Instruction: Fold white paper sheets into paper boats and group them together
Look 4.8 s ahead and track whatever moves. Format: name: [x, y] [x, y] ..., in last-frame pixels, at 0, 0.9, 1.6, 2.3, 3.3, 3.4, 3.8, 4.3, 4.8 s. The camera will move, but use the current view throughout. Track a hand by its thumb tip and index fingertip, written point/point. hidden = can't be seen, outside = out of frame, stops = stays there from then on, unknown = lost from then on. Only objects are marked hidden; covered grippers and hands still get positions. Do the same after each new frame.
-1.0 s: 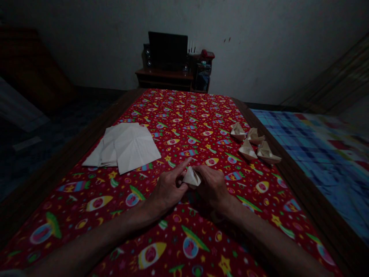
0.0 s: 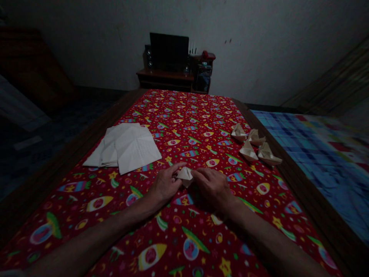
left hand: [179, 180]/[188, 163] [182, 197]/[190, 179] [181, 190]/[189, 178] [180, 175]/[179, 179] [183, 176]/[177, 175] [180, 175]/[176, 174] [179, 176]/[176, 175] [178, 169]/[178, 178] [178, 176]/[180, 175]
right hand: [197, 178]/[191, 173] [192, 188]/[188, 183] [190, 186]/[188, 181] [192, 177]/[192, 180] [188, 177]/[194, 178] [190, 177]/[195, 178] [192, 177]/[195, 176] [196, 179]/[194, 178] [188, 182]/[184, 183]

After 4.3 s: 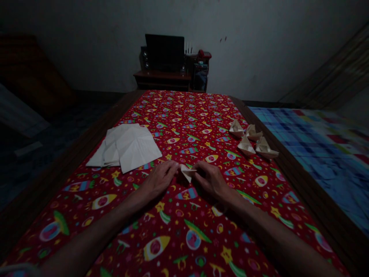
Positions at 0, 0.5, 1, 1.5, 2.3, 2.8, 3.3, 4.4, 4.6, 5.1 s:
folded white paper boat: [187, 173] [183, 168] [180, 167] [178, 169] [178, 168] [178, 168] [178, 169] [180, 168] [183, 163] [185, 172]
left hand: [178, 165]/[179, 174] [179, 172]/[180, 171] [179, 173]/[180, 172] [176, 165]/[174, 169] [171, 166]/[172, 163] [174, 164]/[172, 167] [175, 163]/[171, 164] [176, 164]/[175, 167] [178, 160]/[178, 162] [184, 167]/[186, 168]
right hand: [196, 174]/[194, 174] [188, 177]/[184, 178] [185, 174]/[184, 172] [186, 170]/[187, 172] [188, 172]/[188, 174] [184, 170]/[185, 173] [186, 169]/[187, 170] [188, 171]/[187, 172] [190, 167]/[187, 163] [191, 171]/[188, 172]

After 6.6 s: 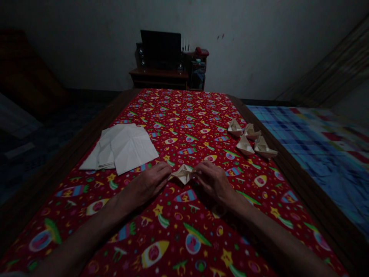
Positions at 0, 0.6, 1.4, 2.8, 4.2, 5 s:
folded white paper boat: [184, 175] [184, 175] [184, 170] [189, 178] [255, 141] [249, 143]
left hand: [168, 177]/[173, 177] [172, 177]/[174, 177] [178, 172]/[176, 163] [181, 178]/[181, 170] [178, 179]/[185, 170] [183, 184]/[190, 181]
right hand: [197, 175]/[195, 175] [200, 180]/[196, 181] [197, 178]/[197, 180] [195, 179]/[193, 186] [264, 138]/[257, 138] unknown

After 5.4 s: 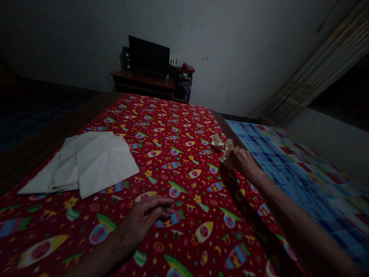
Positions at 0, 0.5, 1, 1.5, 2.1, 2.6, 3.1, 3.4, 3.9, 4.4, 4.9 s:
creased white paper sheet: [106, 164] [106, 164] [106, 164] [106, 164] [106, 164] [106, 164] [106, 164] [106, 164] [106, 164] [106, 164] [111, 157]
left hand: [165, 207]/[173, 204] [165, 208]/[174, 205] [166, 212]/[176, 211] [168, 214]/[178, 215] [167, 214]/[179, 216] [149, 196]/[161, 190] [130, 179]/[131, 168] [127, 175]/[127, 169] [128, 173]/[125, 175] [128, 172]/[126, 173] [130, 170]/[129, 168]
right hand: [232, 157]/[230, 158] [228, 159]/[227, 159] [228, 158]/[228, 156] [230, 158]/[229, 158] [228, 159]/[228, 159] [254, 145]/[252, 153] [170, 217]/[179, 223] [166, 214]/[175, 220] stops

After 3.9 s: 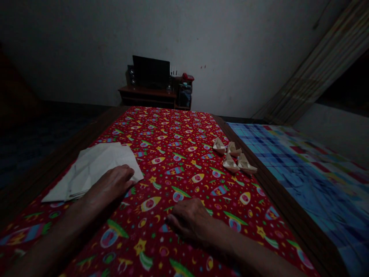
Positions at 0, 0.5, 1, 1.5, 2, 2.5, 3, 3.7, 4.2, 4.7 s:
creased white paper sheet: [115, 165] [115, 165] [116, 165] [115, 164] [114, 165] [117, 169] [158, 193] [179, 193] [178, 194] [176, 188]
left hand: [134, 180]/[131, 183] [134, 179]/[132, 180] [135, 177]/[135, 175] [139, 178]/[137, 177] [137, 176]/[134, 175] [139, 173]/[137, 176] [169, 201]/[168, 207] [158, 199]/[172, 195] [157, 202]/[170, 201] [160, 200]/[162, 206]
right hand: [171, 219]/[178, 225] [171, 220]/[178, 225] [171, 220]/[179, 225] [171, 219]/[178, 224] [171, 219]/[179, 225] [171, 219]/[179, 225] [180, 202]/[170, 191] [200, 198]/[194, 198] [198, 205]/[190, 204] [197, 198]/[192, 201]

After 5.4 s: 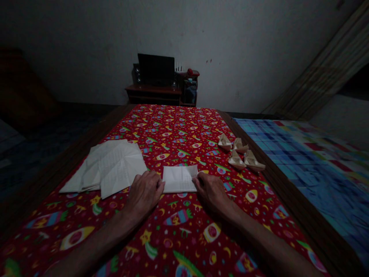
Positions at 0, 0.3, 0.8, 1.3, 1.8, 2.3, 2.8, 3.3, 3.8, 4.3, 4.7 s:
creased white paper sheet: [180, 179] [180, 179] [179, 180] [179, 179] [179, 180] [180, 180] [181, 181] [182, 180] [182, 177] [187, 184] [193, 194]
left hand: [162, 182]/[159, 185] [174, 192]/[184, 182] [183, 204]/[191, 191] [182, 205]/[191, 192] [182, 204]/[192, 193] [182, 204]/[192, 193] [168, 211]/[180, 197] [172, 194]/[179, 184] [167, 193]/[180, 183] [177, 198]/[182, 195] [179, 202]/[188, 202]
right hand: [196, 179]/[199, 185] [196, 179]/[199, 185] [196, 180]/[200, 185] [197, 181]/[200, 184] [197, 180]/[200, 184] [197, 179]/[197, 172] [198, 218]/[192, 194] [192, 198]/[185, 192] [185, 193]/[179, 186] [194, 192]/[190, 189] [207, 203]/[198, 202]

